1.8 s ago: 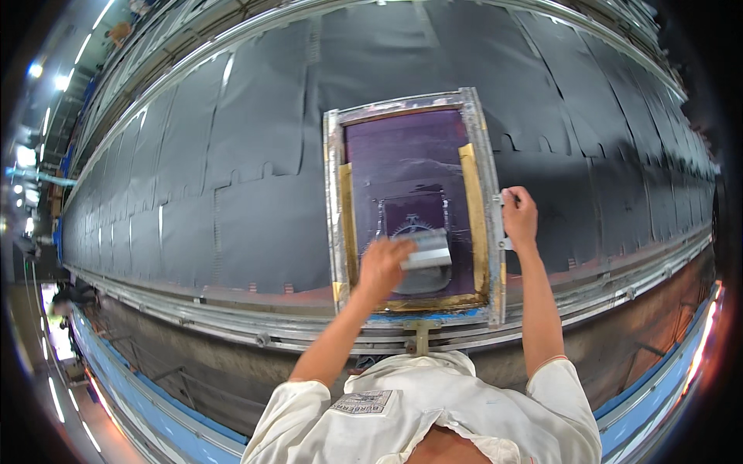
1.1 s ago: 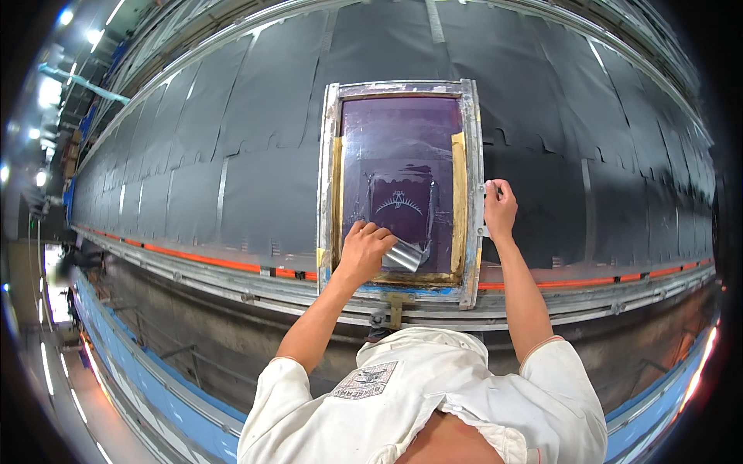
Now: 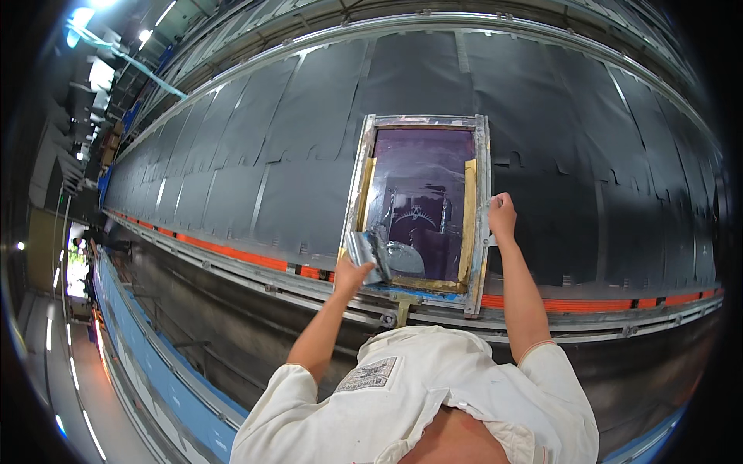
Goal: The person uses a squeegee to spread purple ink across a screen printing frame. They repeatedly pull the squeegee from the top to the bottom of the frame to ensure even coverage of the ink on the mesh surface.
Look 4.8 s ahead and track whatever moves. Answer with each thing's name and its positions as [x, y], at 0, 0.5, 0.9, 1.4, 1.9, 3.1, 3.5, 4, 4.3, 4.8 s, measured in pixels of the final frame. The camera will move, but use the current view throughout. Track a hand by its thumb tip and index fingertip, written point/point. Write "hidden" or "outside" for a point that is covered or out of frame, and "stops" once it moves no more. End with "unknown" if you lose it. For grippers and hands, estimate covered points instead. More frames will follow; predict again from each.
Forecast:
metal-handled squeegee: [366, 254] [409, 231] [405, 210] [403, 215] [407, 175] [401, 221] [409, 177] [381, 235] [379, 230] [379, 180]
metal printing frame with purple screen: [419, 206] [416, 202] [411, 194] [411, 194] [411, 194] [411, 194] [411, 197] [398, 186] [391, 188] [376, 179]
left hand: [372, 266]/[365, 265] [397, 232]/[400, 224] [393, 214]/[396, 207] [389, 213]/[397, 207] [396, 180]/[400, 173] [388, 218]/[395, 210] [398, 185]/[401, 179] [367, 244]/[374, 230] [366, 233]/[370, 224] [369, 186]/[368, 179]
right hand: [492, 197]/[494, 200] [487, 196]/[488, 196] [450, 182]/[458, 177] [418, 218]/[418, 210] [418, 183]/[418, 177] [414, 223]/[413, 214] [477, 183]/[482, 185] [464, 180]/[467, 185] [458, 179]/[462, 182] [400, 168]/[410, 162]

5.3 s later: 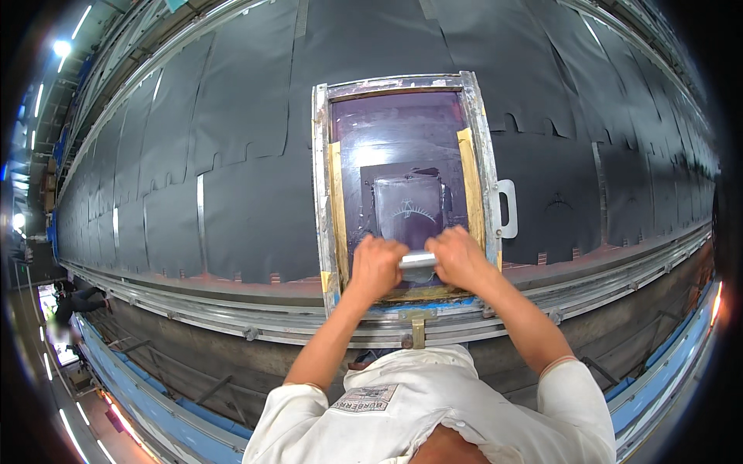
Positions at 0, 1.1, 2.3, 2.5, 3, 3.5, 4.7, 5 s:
metal-handled squeegee: [417, 261] [412, 201] [410, 193] [413, 275] [362, 295] [360, 268] [363, 189] [365, 208]
metal printing frame with purple screen: [405, 193] [405, 193] [402, 188] [407, 198] [347, 204] [348, 210] [316, 213] [316, 213]
left hand: [399, 258]/[404, 250] [401, 211]/[397, 200] [391, 204]/[401, 192] [391, 285]/[407, 268] [346, 307]/[353, 291] [340, 279]/[349, 264] [351, 200]/[351, 190] [351, 219]/[351, 211]
right hand: [436, 256]/[434, 247] [432, 206]/[430, 197] [497, 174]/[499, 178] [505, 176]/[507, 180] [450, 173]/[454, 176] [460, 184]/[465, 184] [385, 198]/[387, 188] [386, 218]/[388, 207]

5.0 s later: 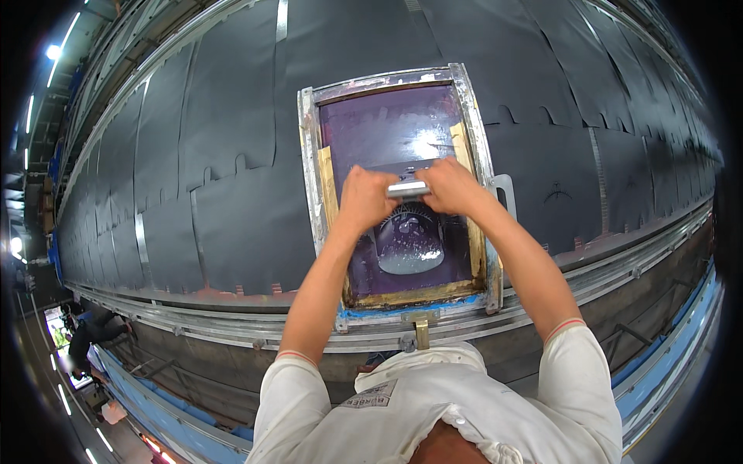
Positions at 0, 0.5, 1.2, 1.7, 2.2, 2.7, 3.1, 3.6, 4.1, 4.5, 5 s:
metal-handled squeegee: [406, 189] [412, 218] [416, 240] [397, 198] [331, 246] [331, 264] [321, 208] [339, 255] [329, 185] [333, 218] [323, 191]
metal printing frame with purple screen: [397, 190] [397, 190] [397, 190] [398, 185] [312, 190] [309, 188] [287, 203] [287, 203] [287, 203] [287, 203] [308, 206]
left hand: [395, 200]/[396, 192] [400, 224]/[399, 218] [402, 244]/[401, 237] [383, 208]/[391, 196] [319, 254]/[325, 241] [315, 273]/[322, 260] [306, 217]/[308, 206] [328, 252]/[328, 248] [318, 195]/[316, 191] [323, 227]/[321, 223] [312, 203]/[313, 194]
right hand: [425, 197]/[426, 187] [431, 221]/[430, 213] [428, 234]/[430, 212] [484, 160]/[486, 162] [408, 153]/[410, 153] [413, 158]/[416, 159] [346, 193]/[355, 177] [362, 252]/[359, 242] [352, 194]/[353, 183] [355, 224]/[354, 215] [418, 169]/[426, 168]

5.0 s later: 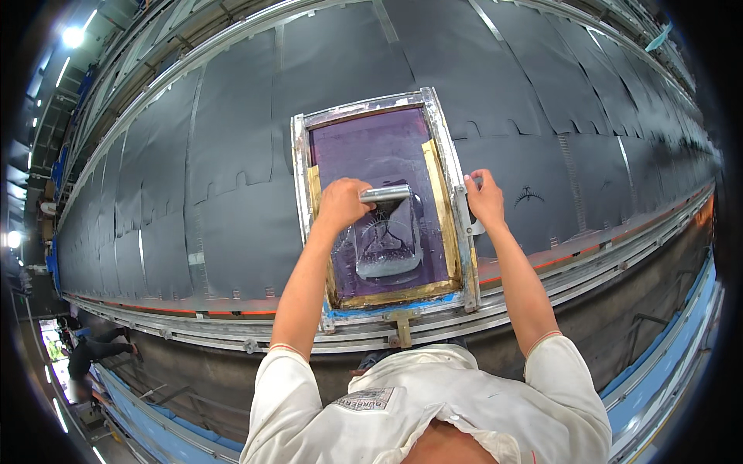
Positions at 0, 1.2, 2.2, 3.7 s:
metal-handled squeegee: [382, 195] [354, 241] [363, 217] [369, 263]
metal printing frame with purple screen: [381, 205] [340, 201] [344, 206] [344, 206]
left hand: [370, 206]/[371, 197] [344, 250]/[344, 240] [346, 226]/[347, 222] [354, 261]/[351, 258]
right hand: [468, 176]/[474, 176] [425, 174]/[434, 174] [381, 223]/[381, 215] [384, 264]/[383, 252]

